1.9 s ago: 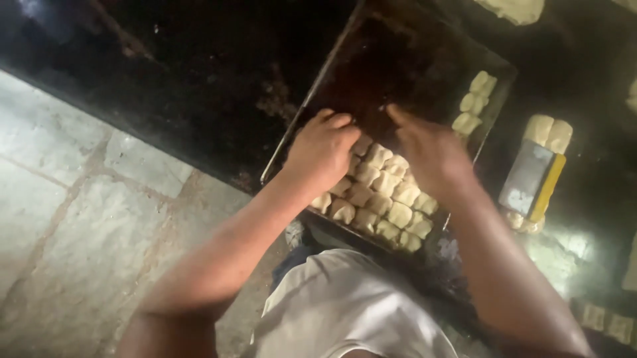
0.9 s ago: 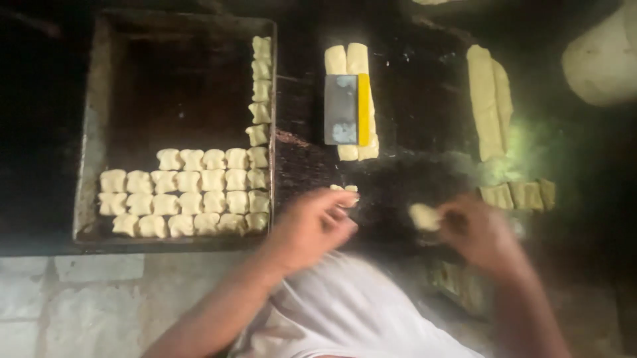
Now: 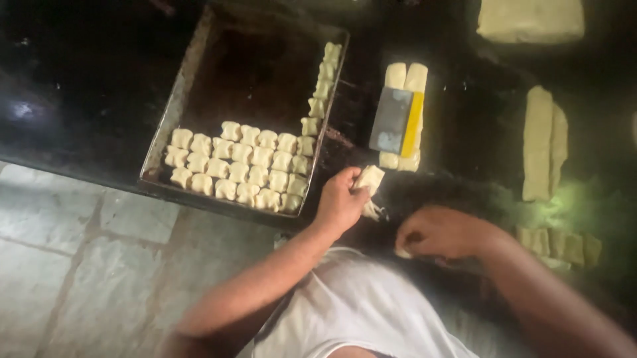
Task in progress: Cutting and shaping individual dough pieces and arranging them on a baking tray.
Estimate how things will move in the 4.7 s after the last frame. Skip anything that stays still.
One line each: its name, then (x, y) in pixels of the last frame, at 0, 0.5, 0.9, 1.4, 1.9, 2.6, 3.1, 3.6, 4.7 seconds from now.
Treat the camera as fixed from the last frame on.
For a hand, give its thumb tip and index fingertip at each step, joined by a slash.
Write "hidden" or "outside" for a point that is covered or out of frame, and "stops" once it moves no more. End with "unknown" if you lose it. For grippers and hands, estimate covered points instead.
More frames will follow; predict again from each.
small dough piece: (368, 180) (400, 190) (402, 192) (407, 197) (386, 199) (357, 179) (283, 165) (223, 120) (217, 125)
left hand: (366, 184)/(362, 171) (414, 206)/(408, 195) (390, 184)/(400, 185) (397, 203)/(385, 200) (375, 201)/(360, 202) (360, 189)/(371, 178) (273, 179)/(270, 154) (213, 129)/(212, 108) (219, 113)/(222, 100)
right hand: (418, 258)/(413, 259) (414, 190)/(409, 177) (402, 211)/(408, 193) (417, 197)/(418, 193) (409, 199)/(411, 174) (372, 209)/(377, 198) (302, 164)/(301, 153) (263, 112)/(257, 102) (574, 236)/(569, 220)

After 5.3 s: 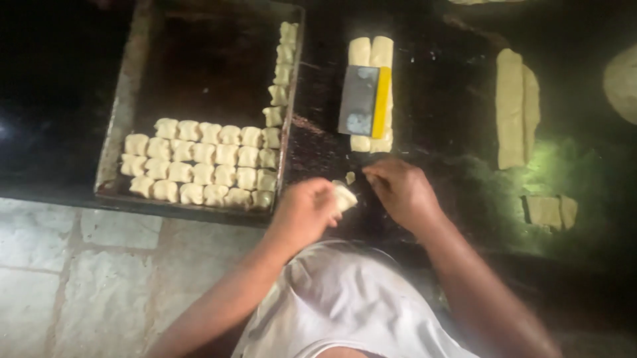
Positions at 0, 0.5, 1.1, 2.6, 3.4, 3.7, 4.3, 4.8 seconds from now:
small dough piece: (343, 198) (339, 178) (347, 195) (317, 162) (315, 156) (326, 169) (241, 170) (186, 130)
left hand: (336, 196)/(342, 197) (334, 190)/(338, 179) (336, 183)/(350, 185) (310, 166)/(314, 145) (305, 157)/(309, 140) (312, 168)/(319, 155) (211, 190)/(210, 163) (87, 198)/(65, 184)
right hand: (371, 180)/(366, 170) (351, 213)/(347, 198) (346, 215)/(348, 198) (368, 219)/(358, 206) (352, 225)/(343, 206) (331, 198)/(329, 164) (234, 170)/(231, 161) (165, 127)/(172, 122)

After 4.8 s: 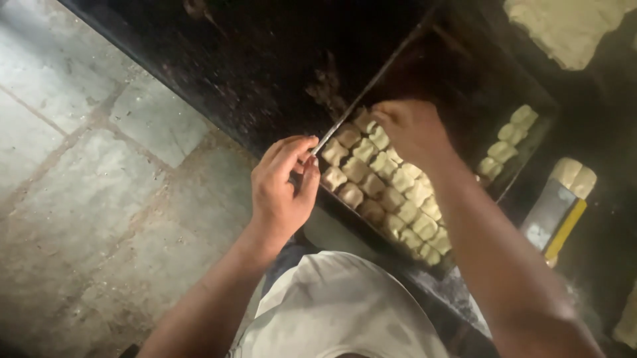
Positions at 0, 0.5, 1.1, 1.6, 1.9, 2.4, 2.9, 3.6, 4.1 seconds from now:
small dough piece: hidden hidden outside outside outside outside (523, 317) (509, 285) (478, 255)
left hand: (313, 159)/(314, 139) (368, 158)/(365, 143) (455, 183)/(457, 176) outside (592, 351)/(591, 353) outside (525, 330)/(513, 329) (521, 297)/(525, 280) (491, 264)/(496, 218)
right hand: (372, 116)/(373, 112) (456, 132)/(458, 123) outside outside outside outside/(591, 348) outside (508, 323)/(538, 315) (506, 269)/(505, 250)

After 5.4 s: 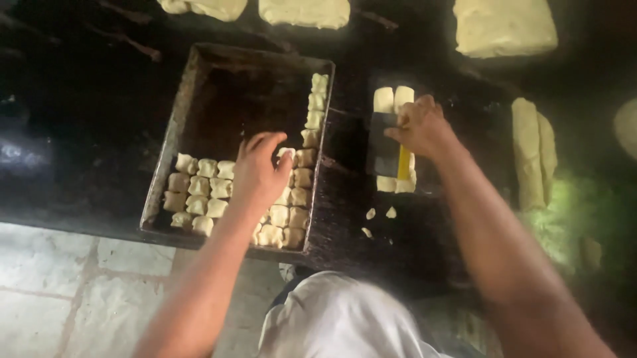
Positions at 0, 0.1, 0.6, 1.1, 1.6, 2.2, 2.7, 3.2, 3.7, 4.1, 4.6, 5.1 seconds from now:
metal dough scraper with yellow handle: (389, 145) (389, 145) (389, 145) (389, 145) (389, 145) (389, 145) (389, 145) (389, 145) (389, 145) (375, 121) (435, 247) (470, 227)
long dough strip: (408, 159) (408, 159) (405, 139) (476, 288) (532, 240) (519, 235) (497, 225) (468, 215) (448, 219) (448, 219) (448, 219) hidden
left hand: (286, 153)/(283, 136) (286, 173)/(283, 155) (352, 214)/(351, 197) (418, 235)/(439, 221) (464, 250)/(478, 217) (449, 236)/(457, 220) (414, 230)/(420, 219) (374, 225)/(379, 214) (310, 207)/(310, 193) (295, 211)/(293, 191) (340, 212)/(340, 196) (376, 218)/(378, 205)
right hand: (390, 130)/(402, 111) (387, 131)/(402, 113) (404, 101)/(412, 84) (540, 290)/(539, 273) (568, 262)/(582, 240) (499, 254)/(512, 229) (435, 247)/(447, 221) (381, 253)/(387, 224) (387, 231)/(386, 205) (373, 109)/(396, 84) (436, 233)/(470, 202) (467, 222)/(494, 209)

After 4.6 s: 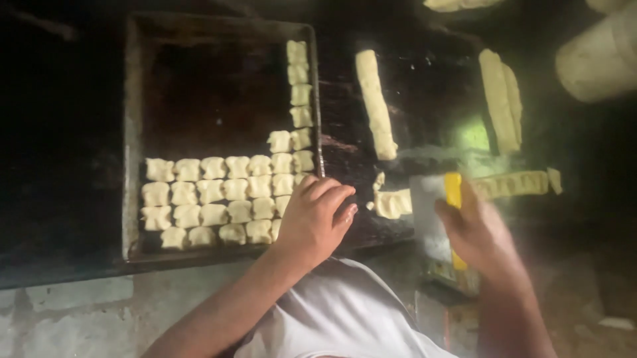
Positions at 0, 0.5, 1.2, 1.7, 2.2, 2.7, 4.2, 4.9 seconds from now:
metal dough scraper with yellow handle: (438, 219) (460, 192) (569, 186) (458, 125) (434, 129) stops
small dough piece: hidden (392, 204) (406, 205) (414, 207) (403, 202) (407, 196) (347, 194) (381, 191)
left hand: (354, 206)/(352, 189) (382, 202)/(382, 188) (388, 201)/(392, 190) (396, 210)/(397, 204) (401, 205)/(392, 175) (395, 191)/(402, 195) (348, 195)/(347, 174) (376, 192)/(384, 181)
right hand: (440, 206)/(466, 170) (460, 188)/(480, 171) (543, 165)/(553, 158) (475, 110)/(489, 90) (402, 191)/(395, 189) (400, 213)/(411, 191) (383, 194)/(381, 179) (381, 225)/(387, 198)

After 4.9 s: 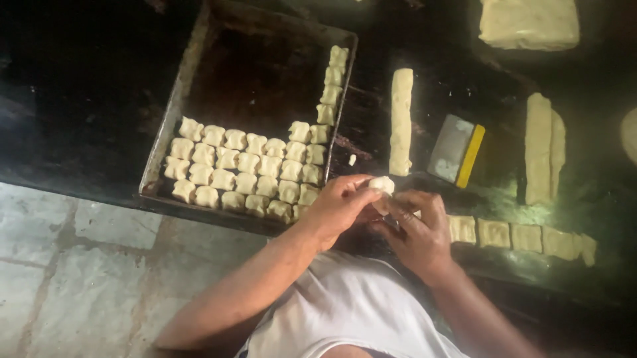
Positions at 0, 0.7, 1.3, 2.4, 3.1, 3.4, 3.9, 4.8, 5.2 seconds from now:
small dough piece: (380, 190) (375, 198) (374, 189) (283, 134) (288, 129) stops
small dough piece: (421, 225) (421, 225) (421, 225) (421, 225) (407, 235) (402, 231) (418, 213) (386, 196) (383, 198)
left hand: (378, 192)/(390, 185) (363, 193)/(350, 151) (249, 170)/(246, 153) (277, 135)/(285, 130) (411, 240)/(409, 225) (416, 207)/(428, 214) (424, 231)/(409, 226) (383, 198)/(385, 184) (354, 185)/(344, 141)
right hand: (377, 226)/(386, 199) (389, 205)/(382, 193) (369, 198)/(370, 184) (438, 194)/(438, 183) (423, 232)/(429, 215) (414, 244)/(425, 223) (436, 219)/(431, 209) (395, 206)/(400, 201) (392, 196)/(389, 187)

